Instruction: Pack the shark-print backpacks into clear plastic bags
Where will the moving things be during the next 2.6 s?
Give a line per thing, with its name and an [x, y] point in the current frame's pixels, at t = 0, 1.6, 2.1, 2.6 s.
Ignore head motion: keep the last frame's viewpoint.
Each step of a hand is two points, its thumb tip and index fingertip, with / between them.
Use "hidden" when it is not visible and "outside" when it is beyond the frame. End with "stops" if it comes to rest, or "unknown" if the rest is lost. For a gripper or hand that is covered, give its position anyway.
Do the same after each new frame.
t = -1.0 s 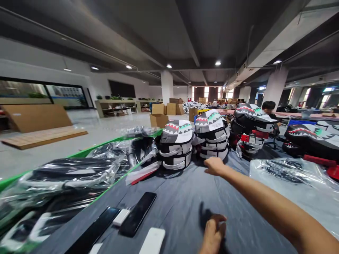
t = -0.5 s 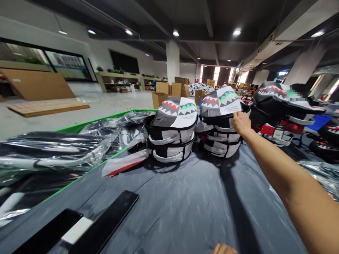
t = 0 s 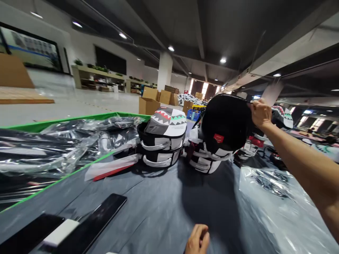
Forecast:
right hand: [248, 105]/[248, 109] outside outside unknown

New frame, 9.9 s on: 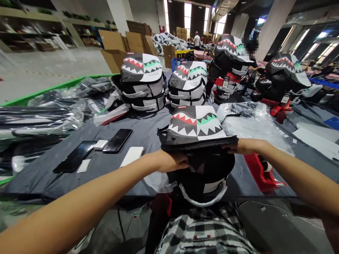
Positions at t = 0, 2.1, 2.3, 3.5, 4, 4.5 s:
shark-print backpack: [198, 150] [194, 143] [198, 146] [203, 140] [201, 141] [206, 158]
right hand: [229, 153]/[224, 153] [166, 134]/[166, 136] [174, 136]/[173, 138] [229, 139]/[227, 137] [235, 145]/[228, 150] [161, 189]/[167, 188]

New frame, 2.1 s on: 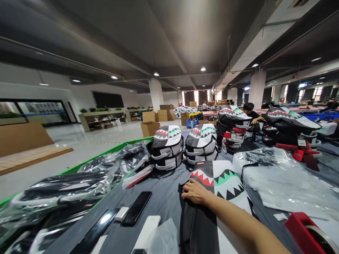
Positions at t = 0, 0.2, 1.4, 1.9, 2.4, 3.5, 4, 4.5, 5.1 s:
shark-print backpack: [215, 205] [220, 210] [224, 202] [222, 203] [233, 229] [222, 224] [217, 199] [208, 199] [219, 211]
right hand: [185, 195]/[184, 196] [193, 198]/[192, 200] [255, 196]/[252, 194] [263, 208]/[258, 214] outside [204, 201]/[205, 200] [180, 182]/[179, 183] [183, 182]/[187, 188] [203, 194]/[196, 196]

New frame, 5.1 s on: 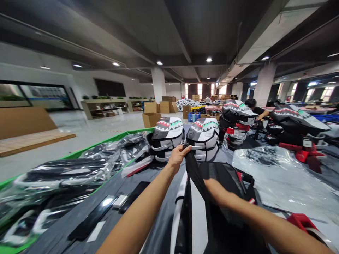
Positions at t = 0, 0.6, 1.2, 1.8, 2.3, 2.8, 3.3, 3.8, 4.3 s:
shark-print backpack: [217, 210] [219, 207] [222, 205] [225, 222] [216, 216] [216, 220] [215, 231] [213, 214] [216, 213]
left hand: [193, 146]/[191, 151] [220, 168]/[221, 167] [242, 181]/[236, 162] [234, 185]/[235, 189] [211, 182]/[204, 187] [206, 184]/[204, 171] [213, 180]/[207, 175] [218, 188]/[213, 178] [219, 185]/[214, 176]
right hand: [201, 191]/[195, 193] [244, 168]/[246, 177] [249, 182]/[251, 182] [236, 154]/[238, 150] [216, 175]/[221, 165] [218, 185]/[222, 174] [215, 179]/[221, 177] [229, 172]/[225, 166] [227, 176]/[224, 170]

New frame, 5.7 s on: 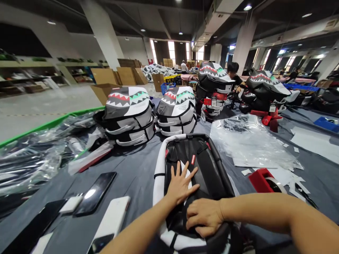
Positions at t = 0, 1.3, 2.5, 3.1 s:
shark-print backpack: [193, 189] [193, 174] [191, 175] [203, 198]
clear plastic bag: [250, 143] [250, 143] [236, 115] [213, 148]
left hand: [198, 184]/[197, 167] [203, 177]/[202, 162] [205, 174]/[202, 159] [184, 174]/[182, 184]
right hand: [195, 232]/[188, 228] [215, 139]/[214, 141] [226, 78]/[228, 87] [194, 144]/[201, 153]

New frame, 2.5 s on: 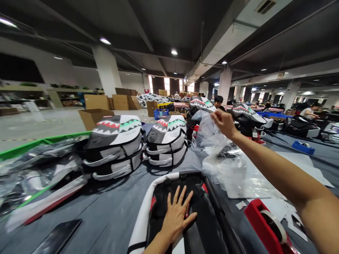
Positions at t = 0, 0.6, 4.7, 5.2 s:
shark-print backpack: [180, 215] [194, 250] hidden [196, 245]
clear plastic bag: [222, 145] [203, 184] hidden [197, 244]
left hand: [197, 212]/[194, 193] [171, 215]/[169, 230] unknown
right hand: [211, 115]/[214, 121] [184, 176]/[192, 186] unknown

